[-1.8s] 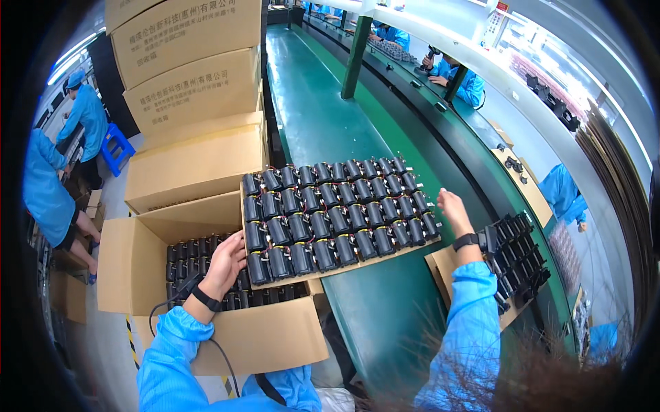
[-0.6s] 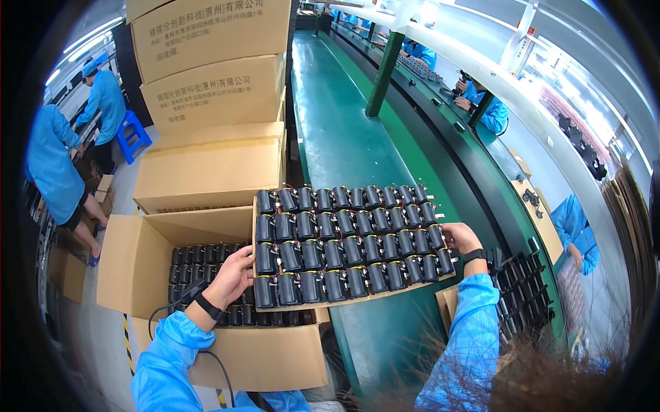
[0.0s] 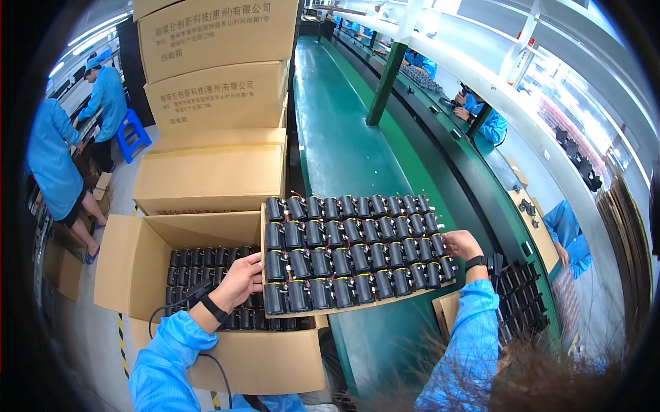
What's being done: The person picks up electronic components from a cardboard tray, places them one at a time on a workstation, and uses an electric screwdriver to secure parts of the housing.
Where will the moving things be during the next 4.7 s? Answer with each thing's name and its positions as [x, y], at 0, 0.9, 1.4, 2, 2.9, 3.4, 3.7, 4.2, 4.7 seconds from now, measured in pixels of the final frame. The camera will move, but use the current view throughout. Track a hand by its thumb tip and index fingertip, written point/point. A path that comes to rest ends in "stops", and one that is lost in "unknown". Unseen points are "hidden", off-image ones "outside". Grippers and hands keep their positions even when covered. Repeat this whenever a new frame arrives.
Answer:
left hand: [263, 258]/[275, 252] [265, 252]/[275, 243] [262, 256]/[269, 243] [250, 259]/[255, 245] stops
right hand: [443, 233]/[441, 236] [449, 223]/[442, 223] [444, 224]/[440, 225] [426, 222]/[422, 222] [424, 223]/[418, 223] [426, 220]/[420, 221] [426, 219]/[421, 221] [426, 224]/[421, 224] [423, 224]/[418, 224]

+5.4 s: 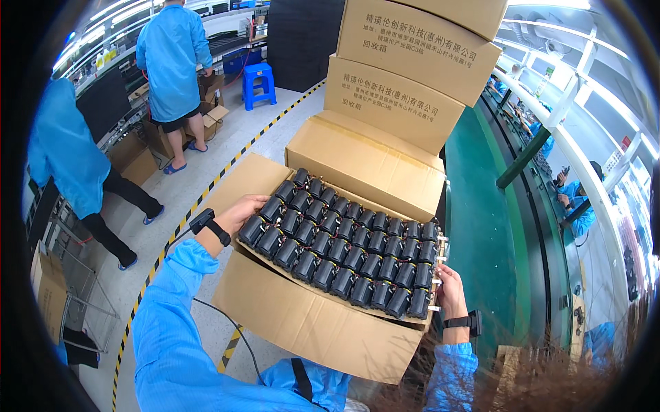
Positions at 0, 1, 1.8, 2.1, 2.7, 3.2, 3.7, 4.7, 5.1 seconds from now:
cardboard tray loaded with black components: [343, 246] [345, 245] [350, 245] [349, 244] [349, 246] [348, 245] [348, 244] [373, 246] [373, 246]
left hand: [268, 204]/[279, 200] [268, 187]/[277, 199] [278, 174]/[288, 203] [283, 169]/[288, 201] [292, 178]/[299, 198] [289, 185]/[294, 201] [290, 183]/[290, 199] [377, 186]/[381, 199] [357, 207]/[364, 210]
right hand: [436, 265]/[432, 263] [438, 260]/[433, 262] [448, 241]/[433, 245] [446, 243]/[432, 250] [440, 245]/[423, 252] [445, 240]/[429, 253] [450, 235]/[436, 253] [514, 331]/[504, 329] unknown

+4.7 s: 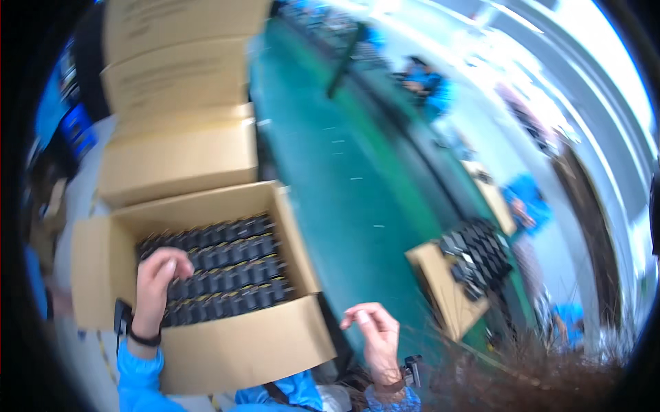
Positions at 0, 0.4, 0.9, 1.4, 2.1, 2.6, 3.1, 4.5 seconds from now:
cracked cardboard sheet: hidden hidden hidden hidden [297, 259] [281, 238] [267, 234] [496, 306]
plain cardboard sheet: hidden hidden hidden hidden [410, 358] [372, 278] [364, 275] hidden
left hand: [173, 258]/[185, 259] [177, 269]/[184, 265] [84, 369]/[83, 358] [315, 407]/[327, 404] [292, 326]/[316, 305] [197, 281]/[195, 261] [195, 256]/[195, 245] [273, 328]/[290, 319]
right hand: [358, 311]/[349, 310] [602, 301]/[604, 297] [615, 237]/[606, 242] [618, 292]/[623, 281] [389, 319]/[375, 315] [372, 282]/[361, 275] [355, 280]/[354, 267] [578, 337]/[584, 310]

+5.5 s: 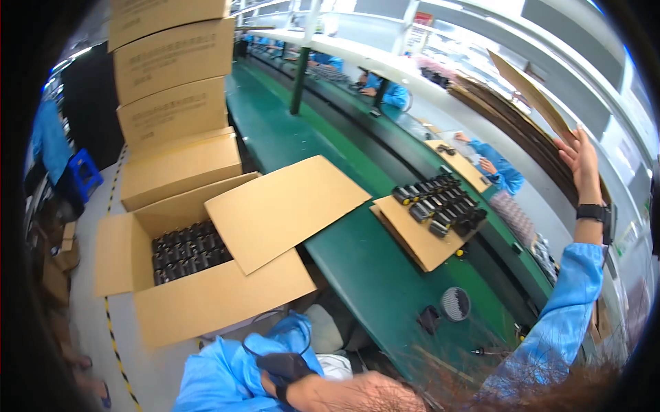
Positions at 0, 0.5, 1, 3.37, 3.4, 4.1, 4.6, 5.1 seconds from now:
plain cardboard sheet: [286, 209] [287, 203] [300, 193] [305, 198] stops
black plastic housing with yellow gear: [465, 248] [465, 248] [465, 248] [465, 248] [465, 248] [454, 286] [455, 288] [452, 282]
small black part with orange ribbon cable: hidden hidden hidden hidden hidden hidden [456, 258] [468, 278]
left hand: outside [302, 240]/[302, 215] [297, 234]/[309, 214] [456, 317]/[468, 307] [458, 308]/[467, 299] [445, 274]/[453, 294] [445, 287]/[452, 294] [444, 290]/[452, 290]
right hand: [577, 123]/[570, 127] [524, 202]/[514, 197] [505, 307]/[497, 309] [473, 272]/[479, 266] [468, 264]/[477, 257] [453, 303]/[448, 273] [450, 256]/[456, 254] [480, 274]/[476, 277]

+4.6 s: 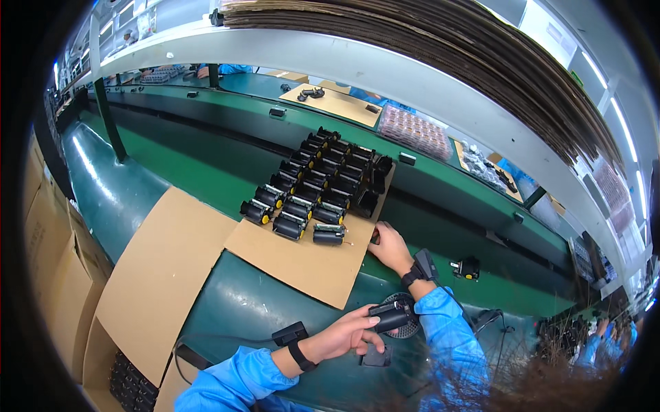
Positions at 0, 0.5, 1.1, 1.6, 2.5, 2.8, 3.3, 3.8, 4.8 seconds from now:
black plastic housing with yellow gear: [390, 316] [383, 310] [382, 308] [381, 304] [389, 319] [388, 319] [393, 330] [393, 326] [318, 257]
small black part with orange ribbon cable: [375, 237] [403, 256] [405, 257] [419, 307] [391, 320] [387, 315] [392, 322] [394, 323] [319, 250]
left hand: [376, 316]/[390, 309] [377, 321]/[388, 302] [375, 320]/[385, 299] [364, 303]/[382, 294] [383, 337]/[388, 301] [376, 328]/[381, 309] [380, 330]/[391, 319] [379, 332]/[389, 316] [331, 297]/[337, 292]
right hand: [366, 239]/[374, 231] [416, 245]/[413, 251] [402, 246]/[411, 241] [426, 299]/[422, 283] [398, 322]/[410, 310] [398, 323]/[412, 304] [389, 326]/[398, 314] [402, 323]/[407, 299] [352, 264]/[367, 236]

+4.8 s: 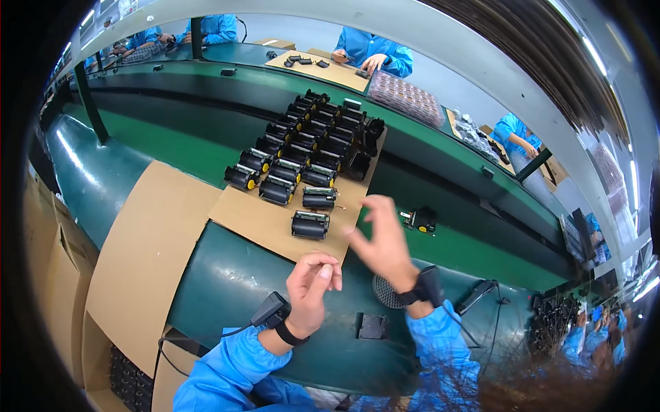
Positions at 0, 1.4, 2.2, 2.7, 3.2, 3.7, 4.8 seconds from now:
black plastic housing with yellow gear: [423, 219] [370, 282] [381, 280] [386, 290] [386, 291] [386, 292] [388, 304]
small black part with orange ribbon cable: hidden [408, 217] [413, 278] [392, 294] [388, 294] [388, 294] [393, 297]
left hand: [326, 266]/[333, 260] [359, 272]/[367, 268] [365, 280]/[378, 267] [377, 293]/[383, 267] [382, 305]/[387, 272] [382, 308]/[389, 273] [381, 308]/[388, 289]
right hand: [347, 230]/[363, 200] [416, 209]/[409, 210] [420, 276]/[428, 261] [398, 292]/[406, 278] [397, 297]/[409, 287] [397, 295]/[409, 286] [406, 299]/[407, 273]

